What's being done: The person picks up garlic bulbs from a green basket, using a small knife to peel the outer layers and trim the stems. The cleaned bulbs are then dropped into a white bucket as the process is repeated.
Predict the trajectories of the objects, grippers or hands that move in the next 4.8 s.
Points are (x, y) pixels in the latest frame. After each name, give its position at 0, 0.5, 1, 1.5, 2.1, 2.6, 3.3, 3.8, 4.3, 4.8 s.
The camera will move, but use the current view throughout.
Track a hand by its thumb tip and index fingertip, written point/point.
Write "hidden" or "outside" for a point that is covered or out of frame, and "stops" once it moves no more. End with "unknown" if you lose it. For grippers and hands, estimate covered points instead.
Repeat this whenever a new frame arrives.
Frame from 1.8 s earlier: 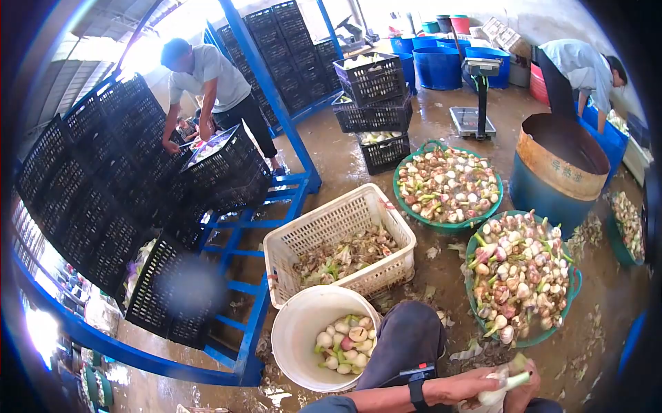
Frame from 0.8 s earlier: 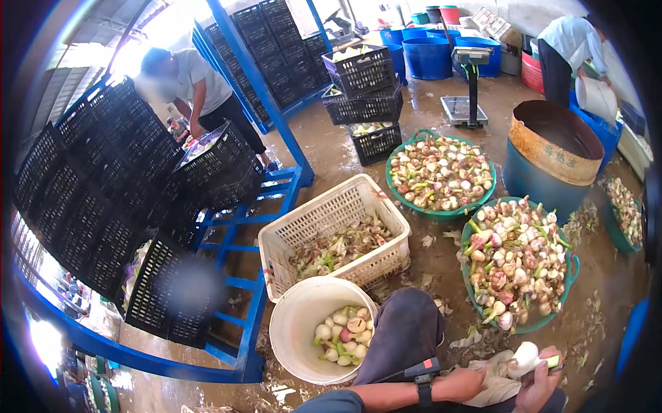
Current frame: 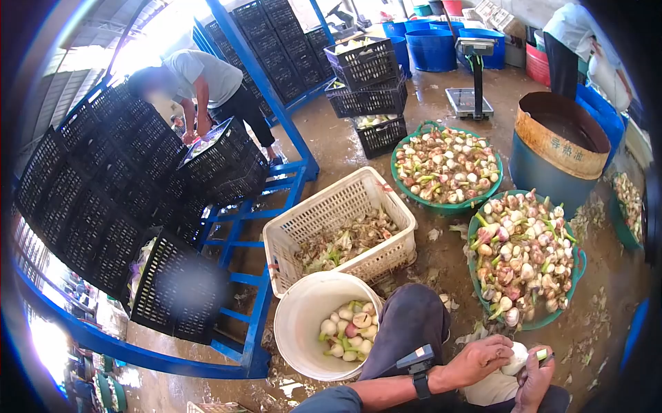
small metal knife: hidden (551, 349) (544, 349) (552, 348) (561, 346) (549, 295) (529, 245) (475, 233) hidden hidden
white garlic bulb with short green stem: (515, 358) (523, 348) (517, 358) (510, 364) (534, 346) (403, 307) hidden hidden hidden hidden
pink-streaked garlic bulb with long green stem: hidden (485, 233) (485, 233) (485, 233) (485, 233) (485, 233) (485, 233) (489, 257) (494, 290) (496, 338)
left hand: (506, 362)/(511, 353) (497, 351)/(505, 343) (502, 367)/(512, 357) (497, 369)/(500, 365) (478, 373)/(478, 370) (477, 376)/(479, 373) (490, 369)/(493, 365) (486, 371)/(488, 366) unknown
right hand: (535, 352)/(534, 352) (539, 347)/(535, 345) (533, 348)/(527, 350) (516, 357)/(516, 358) (556, 336)/(549, 340) (501, 305)/(499, 303) (526, 251)/(529, 252) (483, 233)/(474, 230) unknown

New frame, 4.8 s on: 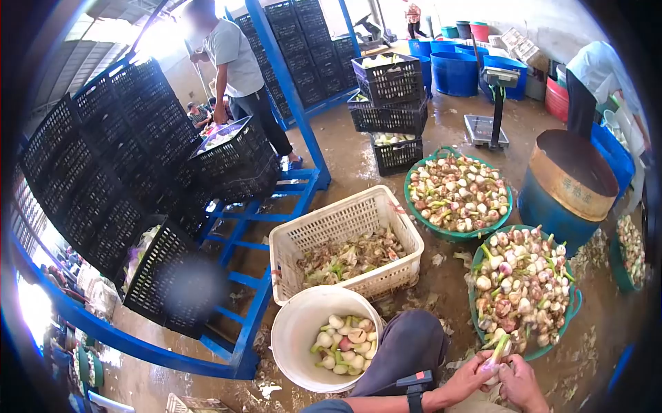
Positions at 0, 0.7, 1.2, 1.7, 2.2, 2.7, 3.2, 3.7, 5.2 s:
small metal knife: hidden (513, 392) (517, 396) (514, 386) (512, 391) outside (518, 394) stops
pink-streaked garlic bulb with long green stem: (490, 369) (477, 387) (489, 381) (480, 389) (486, 384) (475, 378) (476, 387) (475, 391) (487, 396)
left hand: (494, 366)/(500, 354) (485, 363)/(490, 374) (496, 355)/(501, 367) (486, 357)/(490, 375) (491, 366)/(495, 369) (477, 356)/(493, 364) (482, 360)/(494, 374) (488, 369)/(492, 377) (498, 379)/(500, 389)
right hand: (500, 369)/(504, 362) (506, 387)/(505, 387) (514, 390)/(512, 393) (499, 383)/(493, 388) (502, 384)/(499, 390) outside/(473, 411) (532, 391)/(511, 386) (502, 389)/(503, 390) (509, 390)/(501, 394)

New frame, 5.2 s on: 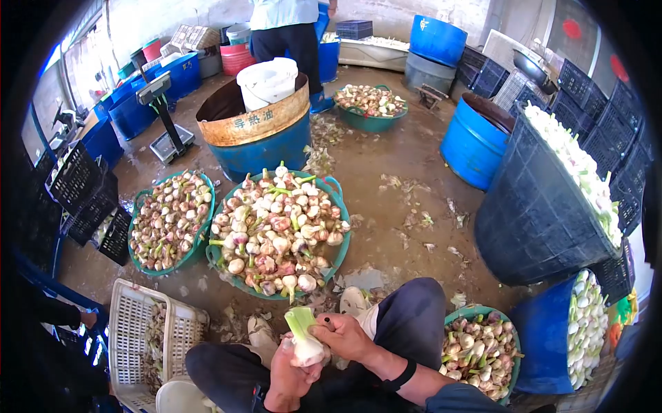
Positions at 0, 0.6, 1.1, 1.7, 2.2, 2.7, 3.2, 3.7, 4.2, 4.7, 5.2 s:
small metal knife: (328, 322) (332, 329) (335, 320) (346, 289) (338, 297) (347, 280) (235, 288) (247, 276) (296, 261) (296, 273) (297, 285)
pink-streaked garlic bulb with long green stem: (307, 349) (303, 349) (302, 338) (327, 322) (319, 323) (322, 310) (224, 324) hidden hidden hidden hidden
left hand: (286, 337)/(306, 335) (308, 347)/(294, 331) (319, 344)/(287, 319) (310, 351)/(314, 344) (310, 344)/(304, 332) (324, 358)/(324, 357) (321, 364)/(323, 359) (309, 368)/(310, 362) (299, 356)/(301, 350) (304, 343)/(304, 338) (306, 347)/(306, 341)
right hand: (312, 329)/(313, 336) (313, 332)/(313, 327) (318, 330)/(318, 316) (333, 308)/(338, 307) (325, 320)/(332, 312) (330, 293)/(333, 295) (228, 321)/(236, 312) (238, 286)/(246, 298) (301, 262)/(300, 261) (295, 274)/(289, 271) (305, 282)/(296, 277)

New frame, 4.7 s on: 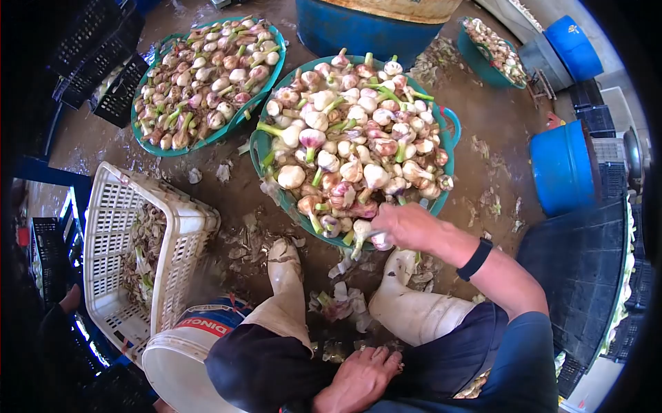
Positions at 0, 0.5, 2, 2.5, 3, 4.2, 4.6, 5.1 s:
small metal knife: (393, 240) (383, 252) (476, 349) (428, 392) (440, 367) (457, 345) (461, 367) (475, 335)
pale purple-tinged garlic bulb: (382, 240) (385, 241) (350, 370) (382, 394) (394, 380) (394, 367) (410, 359) (431, 333)
left hand: (396, 370)/(396, 360) (392, 369)/(393, 358) (340, 380)/(367, 368) (387, 397)/(398, 380) (400, 398)/(418, 388) (418, 388)/(406, 356) (390, 377)/(397, 351) (402, 389)/(405, 384)
right hand: (389, 237)/(381, 229) (396, 254)/(386, 240) (456, 354)/(450, 353) (413, 407)/(414, 399) (426, 377)/(428, 372) (432, 357)/(437, 337) (442, 378)/(441, 367) (462, 339)/(459, 330)

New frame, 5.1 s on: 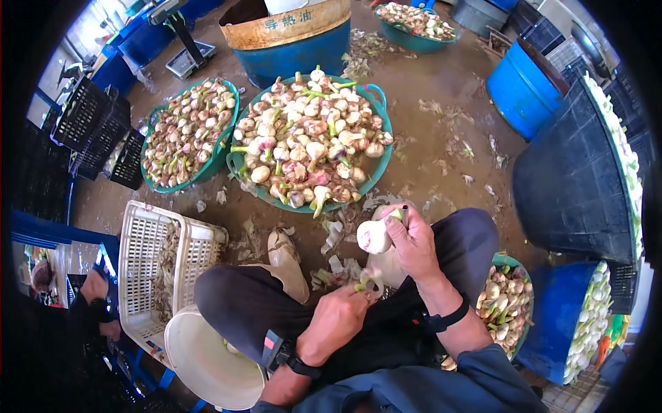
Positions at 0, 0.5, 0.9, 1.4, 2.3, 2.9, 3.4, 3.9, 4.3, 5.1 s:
small metal knife: (404, 216) (381, 250) (375, 248) (405, 211) (325, 178) (304, 170) (311, 164) (321, 155) (322, 217) (357, 259)
pale purple-tinged garlic bulb: (374, 236) (361, 255) (357, 256) (365, 235) hidden hidden hidden hidden hidden hidden
reddish garlic bulb with brown stem: (319, 179) (319, 179) (319, 179) (319, 179) (319, 179) (319, 179) (322, 181) (327, 184) (319, 247) (350, 256)
left hand: (366, 301)/(367, 294) (351, 271)/(347, 257) (349, 270)/(345, 264) (366, 299)/(362, 298) (364, 301)/(357, 295) (358, 288)/(354, 282) (358, 285)/(353, 280) (348, 268)/(346, 262) (317, 259)/(307, 238) (333, 256)/(332, 239)
right hand: (387, 220)/(386, 217) (366, 255)/(367, 239) (361, 258)/(361, 242) (380, 210)/(381, 218) (319, 200)/(328, 200) (310, 182)/(309, 165) (312, 168)/(310, 160) (316, 171)/(323, 167) (315, 237)/(323, 211) (340, 279)/(340, 247)

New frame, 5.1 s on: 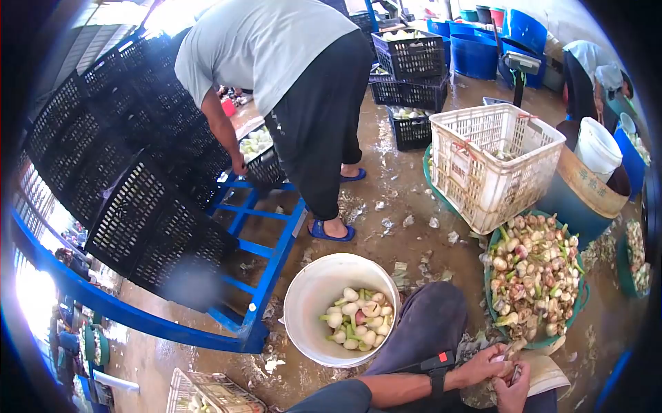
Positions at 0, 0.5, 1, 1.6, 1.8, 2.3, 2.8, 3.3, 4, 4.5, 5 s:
small metal knife: (514, 376) (519, 378) (532, 375) (520, 374) (521, 384) (529, 377) (517, 378) (520, 382) (524, 388) hidden hidden
reddish garlic bulb with brown stem: (504, 371) (501, 374) (494, 369) (485, 380) (491, 384) (501, 373) (493, 376) (489, 384) (503, 378) (501, 376) (506, 367)
left hand: (506, 361)/(510, 353) (504, 356)/(505, 364) (498, 343)/(505, 358) (494, 357)/(496, 370) (500, 363)/(503, 372) (507, 358)/(502, 362) (499, 352)/(497, 362) (496, 359)/(495, 373) (507, 373)/(505, 366) (506, 369)/(510, 360) (505, 363)/(510, 358)
right hand: (497, 376)/(514, 361) (509, 374)/(513, 374) (537, 369)/(526, 372) (514, 368)/(514, 372) (521, 377)/(522, 381) (523, 373)/(520, 375) (504, 372)/(501, 377) (505, 378)/(504, 380) (521, 380)/(520, 384) (510, 374)/(512, 368) (493, 376)/(508, 362)

